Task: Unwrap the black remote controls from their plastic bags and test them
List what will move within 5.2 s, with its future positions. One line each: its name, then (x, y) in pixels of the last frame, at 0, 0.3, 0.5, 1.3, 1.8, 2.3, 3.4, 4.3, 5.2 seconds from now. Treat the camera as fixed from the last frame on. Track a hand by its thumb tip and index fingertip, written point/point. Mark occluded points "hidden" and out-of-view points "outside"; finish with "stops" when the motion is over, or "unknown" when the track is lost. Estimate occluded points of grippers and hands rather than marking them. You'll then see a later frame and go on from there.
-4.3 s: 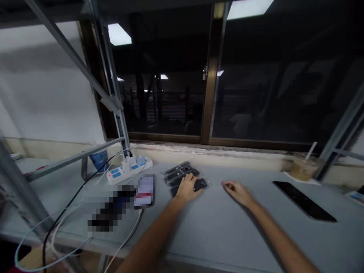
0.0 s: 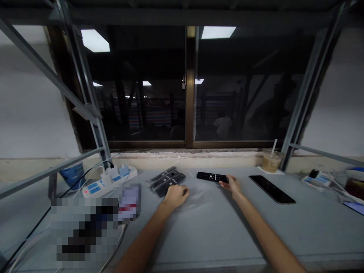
left hand: (187, 191)/(187, 194) (182, 182)/(181, 186) (174, 176)/(175, 173) (175, 180)/(175, 181) (179, 180)/(175, 183) (175, 178)/(176, 180) (183, 188)/(183, 189) (185, 189)/(185, 191) (191, 193)/(189, 194)
right hand: (226, 176)/(227, 175) (224, 174)/(224, 174) (227, 174)/(224, 173) (221, 173)/(221, 174) stops

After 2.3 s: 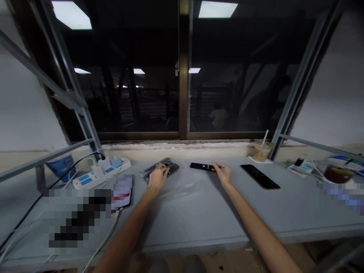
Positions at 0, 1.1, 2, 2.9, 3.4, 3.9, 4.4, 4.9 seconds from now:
left hand: (168, 168)/(169, 171) (176, 177)/(176, 178) (178, 178)/(178, 180) (184, 182)/(182, 183) (189, 180)/(185, 183) (178, 179)/(171, 171) (178, 178)/(176, 173) (177, 178)/(175, 173)

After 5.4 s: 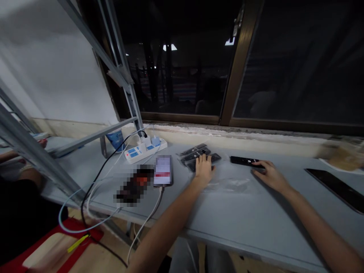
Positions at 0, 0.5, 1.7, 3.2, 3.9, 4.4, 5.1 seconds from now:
black remote control: (204, 162) (204, 162) (217, 160) (219, 164) (235, 161) (257, 161) (248, 167)
clear plastic bag: (205, 161) (205, 161) (219, 160) (222, 164) (224, 160) (212, 152) (232, 177)
left hand: (214, 166)/(211, 158) (213, 167)/(210, 157) (220, 167)/(224, 157) (227, 171)/(226, 158) (221, 167)/(225, 154) (213, 155)/(213, 147) (236, 195)/(235, 181)
right hand: (253, 170)/(252, 165) (253, 170)/(252, 165) (249, 162)/(247, 162) (249, 164)/(246, 168) (253, 160)/(249, 161) (286, 157)/(279, 155) (256, 174)/(259, 166)

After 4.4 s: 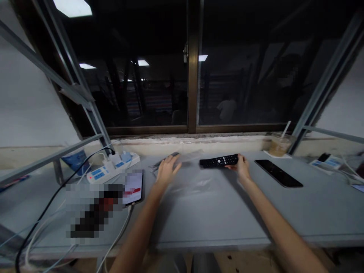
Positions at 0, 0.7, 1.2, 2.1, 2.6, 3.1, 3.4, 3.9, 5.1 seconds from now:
black remote control: (219, 162) (214, 168) stops
black remote control: (166, 165) (166, 165) (166, 165) (166, 165) (166, 165) (166, 165) (166, 165) (166, 165) (174, 169)
clear plastic bag: (181, 161) (199, 181) (194, 183) (192, 179) (192, 178) (189, 183) stops
clear plastic bag: (167, 165) (167, 165) (167, 165) (167, 165) (167, 165) (167, 165) (167, 165) (167, 165) (176, 168)
left hand: (180, 163)/(181, 155) (203, 196)/(202, 184) (200, 188)/(200, 181) (193, 181)/(198, 177) (182, 181)/(189, 173) (198, 180)/(191, 170) (193, 178)/(181, 171) (184, 170)/(177, 164) (174, 173)/(174, 169)
right hand: (237, 155)/(234, 154) (220, 174)/(222, 166) (221, 170)/(225, 162) (208, 172)/(206, 169) (208, 174)/(207, 173) (204, 182)/(204, 180) (204, 180)/(203, 179) (209, 174)/(209, 177) (211, 171)/(208, 171)

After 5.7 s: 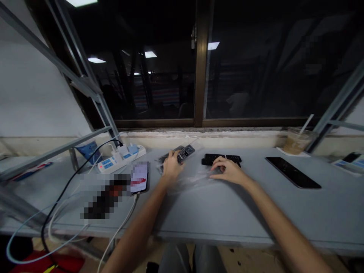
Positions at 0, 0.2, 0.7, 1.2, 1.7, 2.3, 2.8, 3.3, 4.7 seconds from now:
black remote control: (181, 156) (184, 156) (184, 155) (191, 161) (194, 162) (199, 159) (232, 153) (232, 157) (220, 166)
clear plastic bag: (184, 155) (187, 154) (187, 155) (197, 159) (198, 163) (198, 159) (191, 161) (194, 168) (193, 177)
left hand: (180, 163)/(179, 151) (183, 163)/(183, 153) (190, 162)/(185, 152) (197, 167)/(193, 157) (199, 170)/(196, 158) (196, 166)/(194, 155) (191, 163)/(186, 156) (194, 167)/(195, 162) (209, 177)/(209, 167)
right hand: (211, 177)/(211, 172) (210, 186)/(208, 180) (204, 174)/(204, 174) (217, 156)/(214, 159) (212, 162)/(212, 170) (216, 158)/(213, 160) (250, 144)/(240, 148) (249, 145)/(246, 146) (215, 168)/(215, 158)

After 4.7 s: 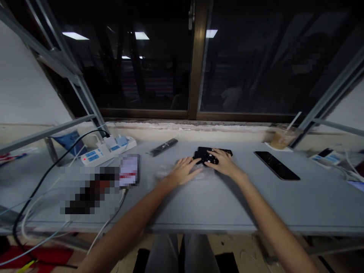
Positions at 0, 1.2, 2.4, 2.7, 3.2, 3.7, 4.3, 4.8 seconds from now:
black remote control: (164, 147) (170, 150) (175, 156) (174, 155) (176, 152) (184, 154) (189, 158) (229, 147)
clear plastic bag: (164, 147) (172, 150) (177, 155) (176, 154) (179, 152) (188, 154) (191, 158) (181, 150)
left hand: (201, 170)/(201, 161) (167, 156)/(169, 152) (169, 161)/(169, 152) (167, 159)/(168, 154) (168, 158)/(171, 152) (174, 160)/(177, 154) (180, 159)/(181, 155) (174, 156)/(171, 153)
right hand: (207, 162)/(208, 152) (215, 157)/(216, 151) (216, 156)/(213, 154) (212, 159)/(208, 159) (213, 152)/(211, 151) (208, 153)/(204, 154) (207, 157)/(206, 162) (246, 135)/(241, 136)

